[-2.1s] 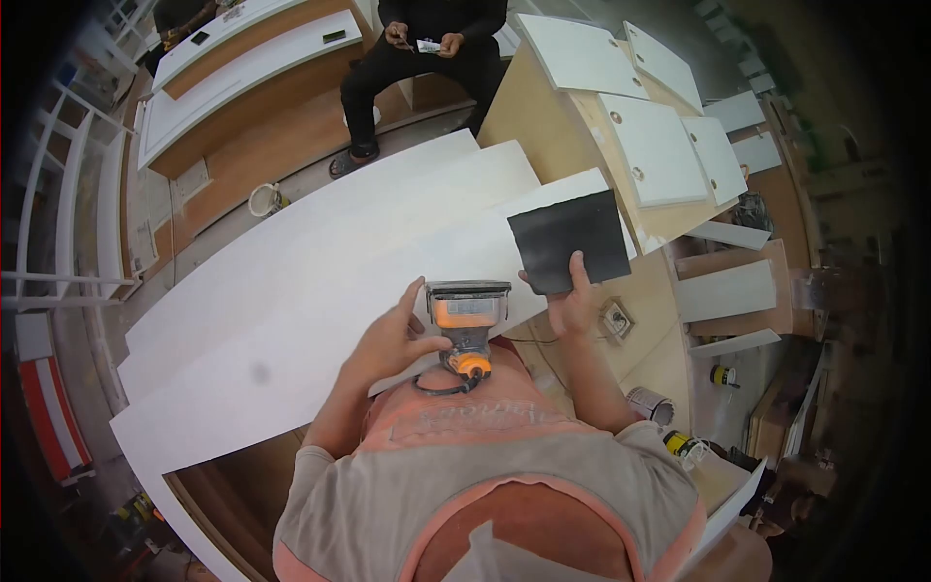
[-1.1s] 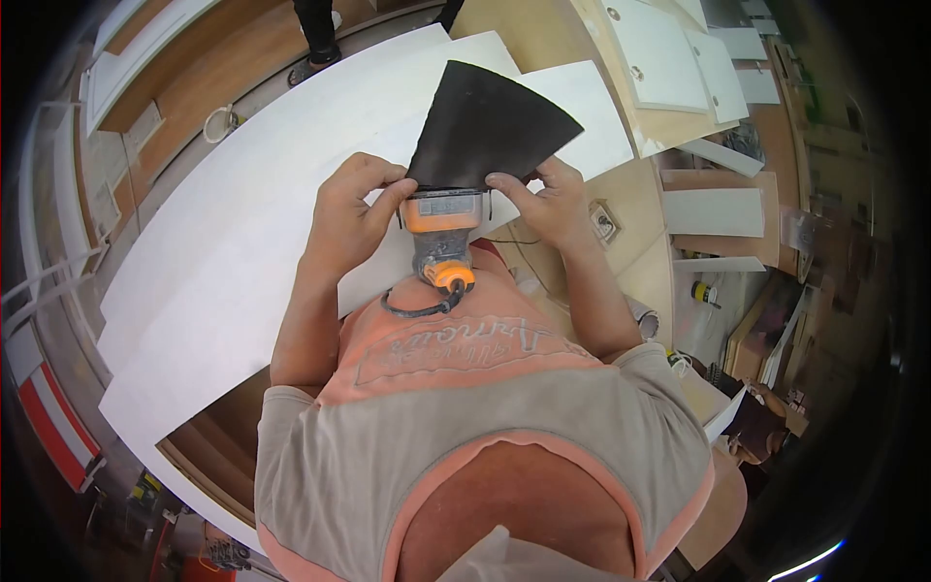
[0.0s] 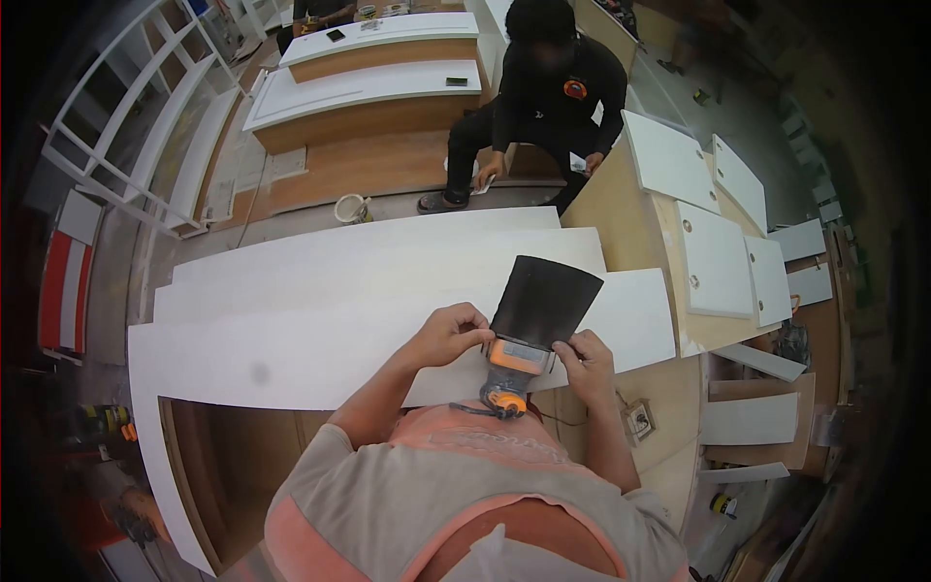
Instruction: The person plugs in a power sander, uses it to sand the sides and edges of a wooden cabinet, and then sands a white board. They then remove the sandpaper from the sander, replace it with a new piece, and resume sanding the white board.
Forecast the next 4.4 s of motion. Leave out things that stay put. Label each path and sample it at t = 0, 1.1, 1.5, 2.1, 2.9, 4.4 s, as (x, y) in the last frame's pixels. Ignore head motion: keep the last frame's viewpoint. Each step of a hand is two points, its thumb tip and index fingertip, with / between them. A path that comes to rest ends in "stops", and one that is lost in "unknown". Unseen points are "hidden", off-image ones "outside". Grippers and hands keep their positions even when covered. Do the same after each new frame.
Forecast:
orange and grey power sander: (512, 371) (513, 372) (514, 371) (512, 373) (514, 370) (545, 409)
black sandpaper sheet: (544, 301) (544, 302) (541, 305) (545, 302) (548, 301) (592, 346)
left hand: (490, 336)/(485, 331) (486, 359)/(493, 319) (486, 359)/(499, 321) (485, 352)/(497, 320) (490, 336)/(491, 324) (521, 422)/(553, 378)
right hand: (558, 347)/(564, 349) (550, 374)/(556, 338) (549, 373)/(556, 342) (550, 369)/(551, 330) (528, 385)/(532, 367) (635, 371)/(604, 342)

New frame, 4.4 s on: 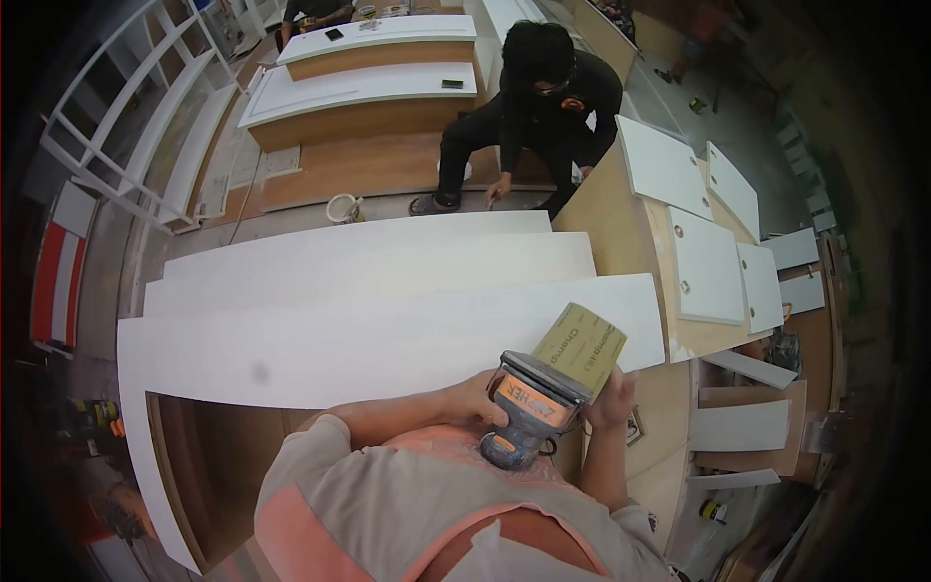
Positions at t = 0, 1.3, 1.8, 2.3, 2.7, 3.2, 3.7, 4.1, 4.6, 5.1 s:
orange and grey power sander: (529, 412) (531, 412) (531, 410) (538, 416) (545, 420) (548, 429) (550, 431) (552, 435) (543, 431) (536, 431)
black sandpaper sheet: (579, 349) (547, 374) (549, 372) (557, 374) (562, 380) (566, 390) (570, 388) (571, 391) (560, 386) (541, 387)
left hand: (505, 425)/(539, 381) (530, 382)/(544, 368) (539, 372)/(544, 362) (548, 372)/(551, 365) (547, 372)/(550, 367) (557, 382)/(553, 377) (554, 382)/(560, 375) (555, 381)/(562, 377) (541, 380)/(551, 377) (532, 405)/(539, 381)
right hand: (622, 375)/(592, 346) (567, 395)/(568, 375) (562, 383)/(564, 368) (569, 382)/(571, 375) (574, 392)/(578, 386) (581, 398)/(583, 392) (585, 399)/(586, 396) (583, 404)/(588, 401) (568, 395)/(577, 391) (561, 392)/(567, 392)

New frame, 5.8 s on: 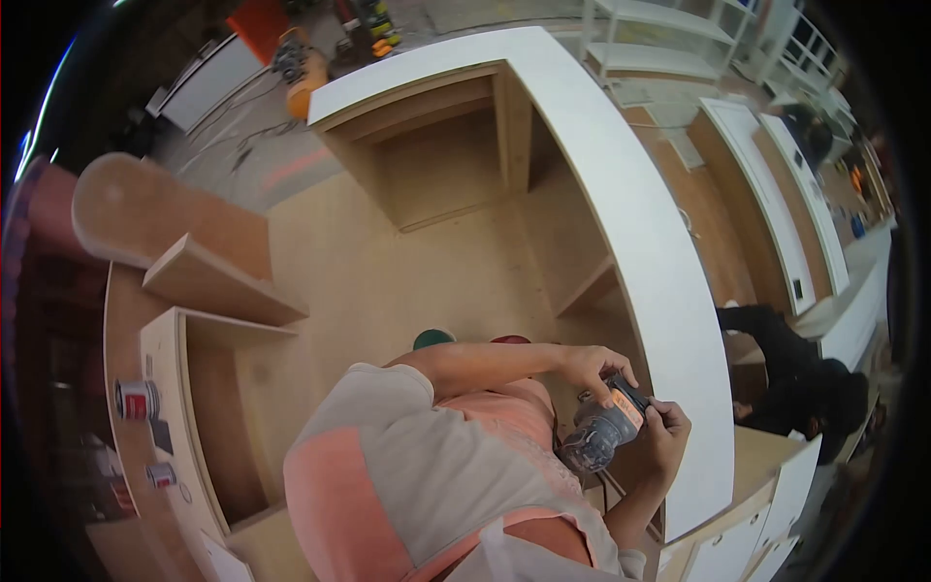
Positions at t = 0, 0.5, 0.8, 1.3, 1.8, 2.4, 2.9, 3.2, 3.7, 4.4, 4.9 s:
orange and grey power sander: (605, 426) (598, 424) (597, 421) (599, 422) (602, 426) (610, 425) (613, 422) (607, 430) (592, 468) (576, 496) (571, 507)
black sandpaper sheet: (630, 390) (611, 382) (610, 384) (624, 391) (629, 391) (634, 393) (651, 399) (637, 401) (630, 445) (618, 481) (610, 502)
left hand: (604, 410)/(632, 387) (593, 410)/(615, 378) (594, 409)/(615, 382) (610, 387)/(609, 381) (614, 385)/(617, 378) (628, 390)/(625, 384) (643, 396)/(643, 388) (619, 397)/(641, 390) (618, 437)/(636, 441) (612, 477)/(623, 480) (607, 486)/(615, 491)
right hand: (650, 410)/(649, 404) (627, 388)/(634, 391) (629, 389)/(633, 394) (637, 394)/(637, 397) (636, 385)/(636, 387) (646, 399)/(647, 395) (661, 407)/(659, 396) (654, 431)/(651, 417) (636, 464)/(638, 460) (618, 502)/(623, 499) (608, 519)/(611, 512)

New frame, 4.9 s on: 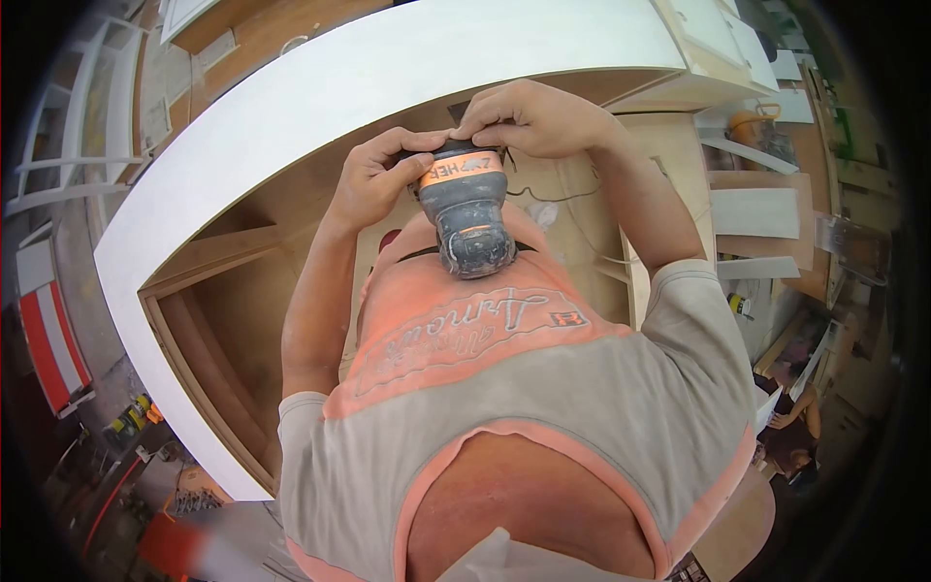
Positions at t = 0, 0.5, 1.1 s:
orange and grey power sander: (467, 205) (425, 223) (405, 280)
black sandpaper sheet: (454, 147) (403, 169) (385, 226)
left hand: (426, 161)/(440, 142) (369, 195)/(392, 155) (351, 249)/(370, 211)
right hand: (480, 143)/(471, 139) (458, 163)/(426, 158) (426, 234)/(397, 220)

